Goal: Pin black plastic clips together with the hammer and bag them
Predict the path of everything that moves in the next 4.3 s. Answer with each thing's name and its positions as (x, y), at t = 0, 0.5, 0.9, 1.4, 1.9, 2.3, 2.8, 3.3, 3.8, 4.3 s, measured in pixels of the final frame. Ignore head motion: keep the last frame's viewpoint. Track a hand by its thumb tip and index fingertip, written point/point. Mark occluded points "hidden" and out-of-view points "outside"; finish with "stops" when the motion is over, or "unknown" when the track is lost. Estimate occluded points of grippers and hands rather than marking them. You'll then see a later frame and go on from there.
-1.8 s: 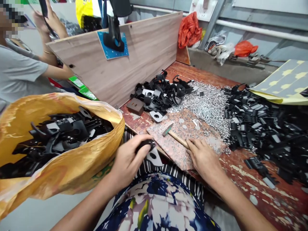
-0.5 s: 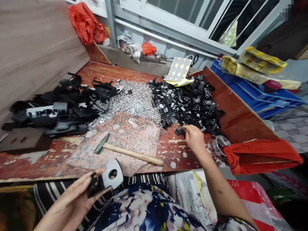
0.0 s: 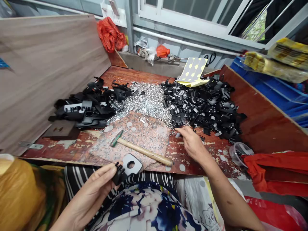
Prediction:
black plastic clip plate with hole: (128, 167) (127, 156) (120, 155) (109, 162) (123, 152) (124, 154) (124, 152) (94, 155) (79, 153) (71, 159)
small black toothed clip piece: (179, 133) (150, 139) (134, 160) (128, 166) (129, 162) (130, 163) (127, 162) (110, 164) (105, 165) (102, 165)
thin metal pin: hidden hidden hidden hidden hidden hidden hidden (145, 119) (108, 159) (103, 160)
left hand: (120, 169)/(124, 167) (132, 162)/(133, 164) (133, 160)/(135, 161) (126, 162)/(131, 165) (131, 163)/(132, 164) (132, 161)/(133, 164) (129, 156)/(124, 168) (109, 158)/(109, 164) (103, 153)/(109, 157) (100, 154)/(107, 157)
right hand: (186, 135)/(175, 129) (147, 141)/(145, 134) (138, 152)/(130, 152) (134, 158)/(124, 155) (149, 139)/(144, 139) (156, 130)/(154, 133) (146, 129)/(141, 130) (147, 121)/(144, 122) (113, 156)/(112, 160) (113, 161)/(102, 167)

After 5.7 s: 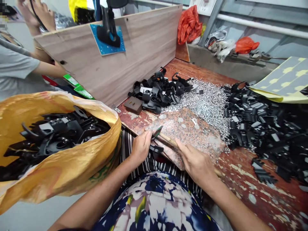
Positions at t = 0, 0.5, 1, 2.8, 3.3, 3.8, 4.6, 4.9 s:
wooden-handled hammer: (177, 146) (185, 142) (200, 166) stops
black plastic clip plate with hole: (155, 148) (138, 162) hidden hidden hidden hidden hidden hidden
black plastic clip plate with hole: hidden hidden (182, 91) (168, 134) (168, 133) (175, 141) (203, 152) (203, 149)
small black toothed clip piece: (153, 147) (134, 149) hidden hidden hidden hidden hidden hidden
small black toothed clip piece: hidden hidden hidden hidden hidden (237, 146) (203, 164) (198, 162)
left hand: (152, 133)/(151, 142) (140, 144)/(145, 144) unknown
right hand: (188, 152)/(179, 138) (189, 149)/(186, 142) (185, 98)/(180, 97) (266, 174)/(254, 165) (298, 127)/(301, 112) (237, 149)/(232, 141) (205, 154)/(200, 149) (202, 163)/(195, 152)

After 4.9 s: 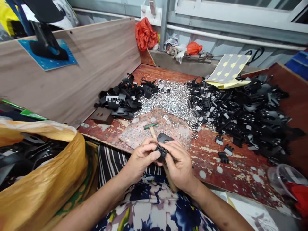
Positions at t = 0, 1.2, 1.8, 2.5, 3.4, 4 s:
wooden-handled hammer: (154, 134) (154, 134) (154, 134) (154, 134) (154, 134) (153, 142)
black plastic clip plate with hole: (164, 141) (153, 150) (143, 150) (137, 141) (123, 161) (129, 152)
small black toothed clip piece: (161, 153) (148, 163) (136, 159) (133, 154) (121, 161) (126, 146)
thin metal pin: hidden hidden (164, 118) (133, 149) hidden hidden
left hand: (161, 154)/(163, 158) (155, 161)/(149, 171) (139, 153)/(138, 158) (132, 142)/(135, 148) (123, 163)/(122, 156) (123, 139)/(126, 147)
right hand: (166, 154)/(156, 145) (165, 142)/(162, 144) (170, 119)/(165, 118) (137, 146)/(134, 149) (139, 160)/(135, 158) (164, 145)/(158, 136)

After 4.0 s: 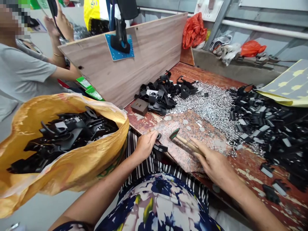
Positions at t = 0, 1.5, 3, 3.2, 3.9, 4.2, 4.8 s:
black plastic clip plate with hole: (159, 147) outside hidden hidden hidden hidden hidden
black plastic clip plate with hole: hidden hidden (188, 147) (196, 155) (200, 153) (192, 146) (187, 152)
small black toothed clip piece: (158, 141) (306, 79) hidden hidden hidden hidden hidden
small black toothed clip piece: (271, 194) hidden (276, 190) (265, 171) (197, 164) (187, 153) (187, 163)
left hand: (157, 133)/(157, 141) (166, 135)/(167, 137) (187, 151)/(174, 158) (194, 159)/(185, 165) (199, 159)/(196, 163) (189, 154)/(188, 156) (188, 166)/(182, 171)
right hand: (198, 152)/(192, 140) (288, 111)/(257, 94) (281, 199)/(267, 183) (261, 170)/(256, 166) (202, 163)/(194, 155) (210, 139)/(203, 137) (193, 174)/(192, 159)

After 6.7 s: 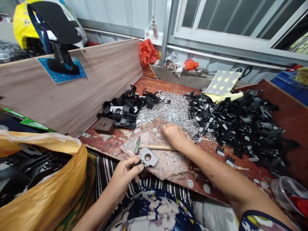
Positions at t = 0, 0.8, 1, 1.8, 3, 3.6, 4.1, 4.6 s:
wooden-handled hammer: (161, 148) (161, 148) (161, 148) (161, 148) (148, 155) (157, 153) (159, 152) (163, 155)
black plastic clip plate with hole: (148, 158) (148, 158) (145, 159) (141, 156) (129, 167) (125, 158) hidden hidden
small black toothed clip piece: (141, 168) (141, 168) (136, 167) hidden (127, 165) hidden hidden hidden
thin metal pin: hidden (173, 129) (163, 137) (132, 163) hidden hidden hidden hidden
left hand: (144, 165)/(137, 174) (141, 162)/(143, 164) (134, 158)/(139, 162) (136, 159)/(136, 165) (125, 150)/(128, 159) (122, 155)/(128, 157) unknown
right hand: (169, 130)/(164, 132) (170, 134)/(170, 129) (166, 144)/(161, 140) (134, 175)/(131, 175) (164, 159)/(154, 149) (163, 159)/(158, 150) (164, 156)/(161, 150) (147, 131)/(148, 132)

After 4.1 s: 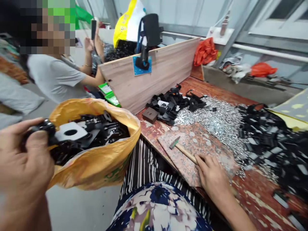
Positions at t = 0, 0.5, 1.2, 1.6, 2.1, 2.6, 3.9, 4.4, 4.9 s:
wooden-handled hammer: (193, 158) (198, 163) stops
black plastic clip plate with hole: hidden hidden hidden hidden hidden (155, 110) hidden (194, 146) hidden
right hand: (198, 165)/(195, 157) (187, 133)/(186, 134) (179, 118)/(180, 117) (186, 125)/(189, 124) (206, 149)/(202, 140) (185, 164)/(188, 148) outside (278, 198)/(281, 190) (250, 200)/(248, 192)

